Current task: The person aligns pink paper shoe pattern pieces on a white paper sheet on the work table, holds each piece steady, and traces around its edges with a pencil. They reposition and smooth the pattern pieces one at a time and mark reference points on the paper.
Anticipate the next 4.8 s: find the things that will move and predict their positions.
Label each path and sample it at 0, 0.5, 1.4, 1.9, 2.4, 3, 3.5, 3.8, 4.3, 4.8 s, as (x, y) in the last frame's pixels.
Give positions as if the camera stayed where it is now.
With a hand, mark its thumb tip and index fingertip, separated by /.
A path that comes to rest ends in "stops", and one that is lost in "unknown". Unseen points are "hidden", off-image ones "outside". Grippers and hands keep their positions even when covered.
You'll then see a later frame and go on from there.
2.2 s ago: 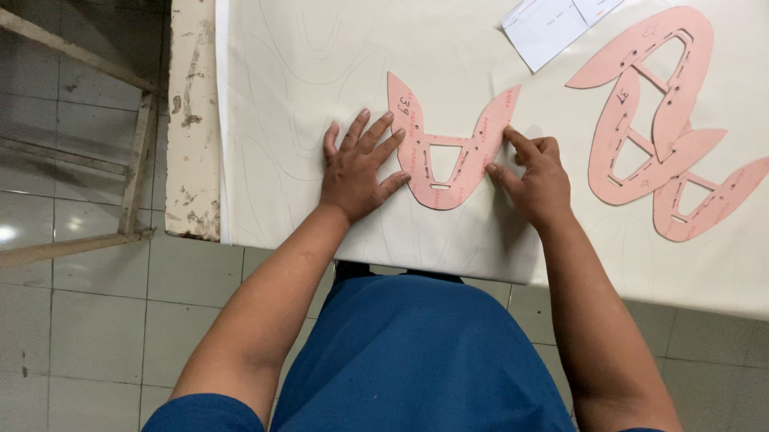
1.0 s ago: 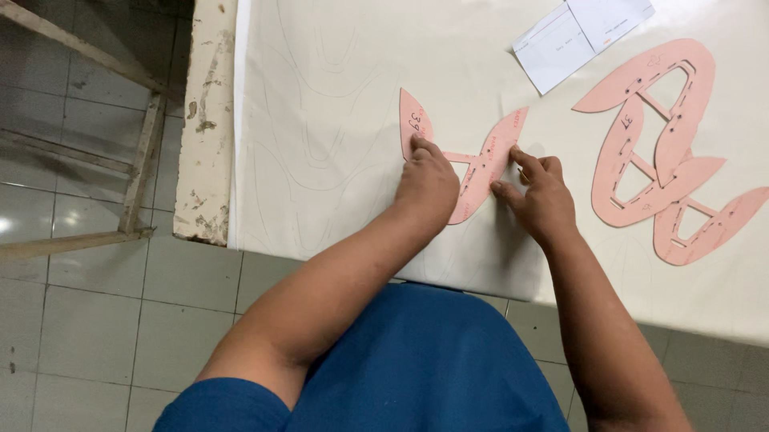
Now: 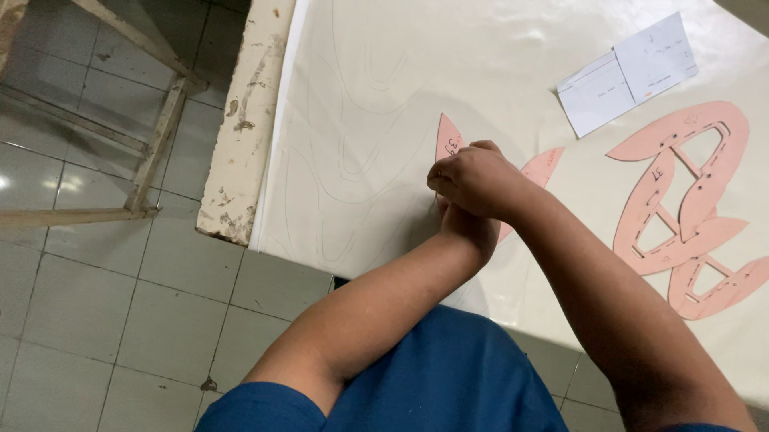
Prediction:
thin yellow pencil: hidden hidden (473, 169) (475, 179) (474, 206) (503, 194) (516, 190) (541, 163) (574, 145) (528, 223)
left hand: (467, 226)/(466, 198) (461, 213)/(457, 175) (461, 201)/(440, 161) (445, 209)/(445, 186) (448, 214)/(444, 193) (452, 217)/(485, 180) (452, 212)/(481, 186) (443, 220)/(478, 189) (441, 217)/(484, 186) (446, 207)/(484, 185)
right hand: (437, 181)/(436, 189) (446, 106)/(442, 114) (482, 169)/(478, 168) (489, 182)/(487, 178) (484, 216)/(479, 212) (509, 202)/(508, 192) (520, 192)/(519, 190) (536, 160)/(536, 160) (575, 142)/(575, 143) (526, 231)/(526, 225)

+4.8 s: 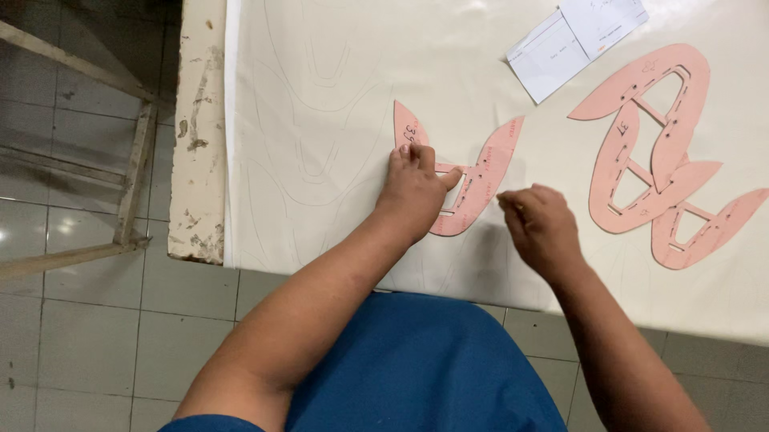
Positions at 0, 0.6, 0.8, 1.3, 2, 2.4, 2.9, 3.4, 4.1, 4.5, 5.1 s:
thin yellow pencil: (505, 198) (437, 213) (436, 235) hidden hidden (508, 170) (475, 179) (479, 195) (464, 210) (439, 208) (440, 195)
left hand: (422, 194)/(457, 166) (433, 192)/(453, 171) (437, 184)/(455, 168) (466, 220)/(478, 182) (449, 193)/(463, 156) (423, 196)/(427, 164) (413, 196)/(418, 169) (415, 192)/(419, 170) (409, 196)/(417, 170) (422, 201)/(421, 168) (419, 204)/(420, 170)
right hand: (504, 206)/(502, 200) (431, 234)/(428, 224) (448, 247)/(445, 238) (422, 192)/(415, 190) (408, 125)/(407, 129) (502, 171)/(501, 164) (482, 190)/(483, 182) (484, 198)/(484, 191) (472, 216)/(472, 208) (449, 218)/(443, 209) (450, 208)/(445, 197)

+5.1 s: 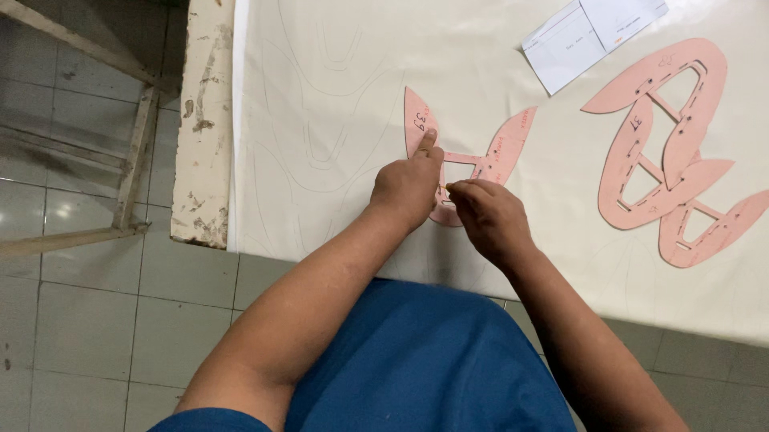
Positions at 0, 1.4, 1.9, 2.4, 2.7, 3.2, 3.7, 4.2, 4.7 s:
pink shoe pattern piece marked 39: (460, 158) (460, 158) (460, 158) (460, 158) (460, 158) (460, 158) (464, 165) (430, 154) (460, 122)
thin yellow pencil: (447, 186) (499, 172) (503, 157) (444, 160) (466, 151) (434, 144) (469, 142) (503, 140) (537, 137)
white paper slip with writing: (592, 29) (592, 29) (592, 29) (592, 29) (592, 29) (592, 29) (606, 22) (653, 21) (653, 21)
left hand: (424, 195)/(426, 161) (422, 190)/(458, 158) (426, 201)/(426, 134) (421, 187)/(427, 139) (423, 195)/(434, 154) (429, 189)/(435, 175) (451, 229)/(440, 166) (435, 220)/(416, 182) (419, 174)/(424, 160)
right hand: (457, 199)/(452, 189) (500, 177)/(502, 171) (505, 160)/(506, 156) (451, 166)/(448, 157) (463, 150)/(462, 145) (444, 152)/(440, 142) (525, 98)/(534, 66) (529, 149)/(521, 141) (513, 141)/(511, 136)

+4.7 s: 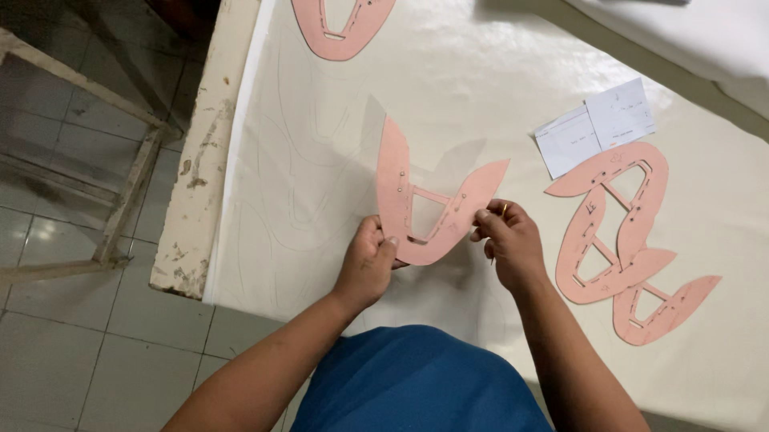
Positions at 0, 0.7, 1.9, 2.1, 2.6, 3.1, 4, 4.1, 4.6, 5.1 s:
pink shoe pattern piece marked 39: (431, 196) (447, 155) (448, 155) (448, 155) (448, 154) (448, 154) (454, 157) stops
thin yellow pencil: (505, 210) (529, 162) hidden hidden hidden hidden (411, 138) (406, 135) (412, 83) (436, 113)
left hand: (395, 236)/(400, 223) (405, 174)/(399, 132) (409, 178)/(400, 131) (413, 184)/(401, 130) (413, 185)/(400, 131) (413, 187)/(399, 130) (438, 187)/(434, 149) (441, 189)/(437, 153) (431, 184)/(429, 152) (429, 172)/(414, 141)
right hand: (483, 212)/(483, 206) (498, 164)/(516, 138) (498, 167)/(515, 136) (498, 168)/(516, 137) (519, 161)/(536, 139) (485, 178)/(509, 147) (420, 127)/(418, 128) (408, 135)/(409, 140) (413, 69)/(415, 77) (444, 111)/(444, 113)

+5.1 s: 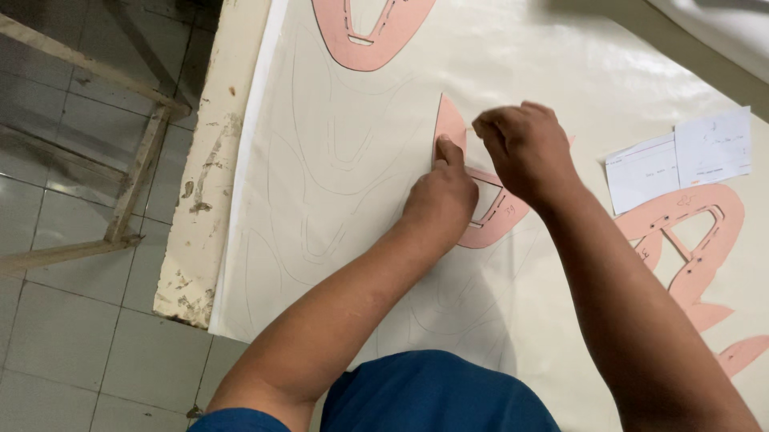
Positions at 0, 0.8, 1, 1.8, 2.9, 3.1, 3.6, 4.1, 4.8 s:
thin yellow pencil: (471, 127) (477, 179) (473, 222) (527, 181) (589, 141) (562, 192) (472, 254) (472, 206) (443, 182)
left hand: (456, 186)/(441, 149) (442, 179)/(450, 162) (444, 181)/(448, 165) (461, 192)/(490, 175) (452, 195)/(487, 175) (455, 189)/(489, 174) (446, 182)/(470, 155) (445, 180)/(448, 160) (477, 213)/(474, 190)
right hand: (482, 127)/(480, 128) (489, 189)/(488, 183) (486, 225)/(483, 221) (529, 182)/(528, 176) (585, 142)/(584, 142) (557, 194)/(557, 189) (475, 260)/(475, 251) (480, 211)/(478, 203) (449, 194)/(441, 195)

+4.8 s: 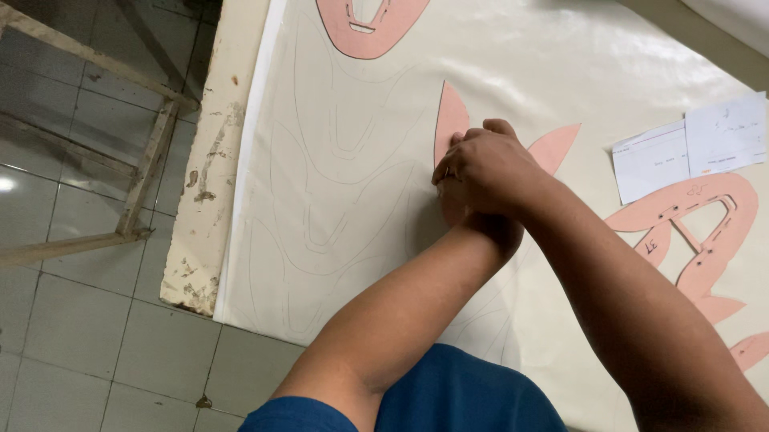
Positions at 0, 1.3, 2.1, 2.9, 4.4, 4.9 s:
thin yellow pencil: (447, 173) (489, 181) (471, 192) (489, 218) (539, 179) (526, 185)
left hand: (482, 205)/(478, 182) (448, 213)/(456, 153) (449, 213)/(455, 161) (445, 193)/(452, 165) stops
right hand: (452, 186)/(445, 186) (488, 183)/(482, 175) (481, 200)/(478, 190) (501, 230)/(498, 221) (537, 178)/(537, 176) (529, 190)/(529, 189)

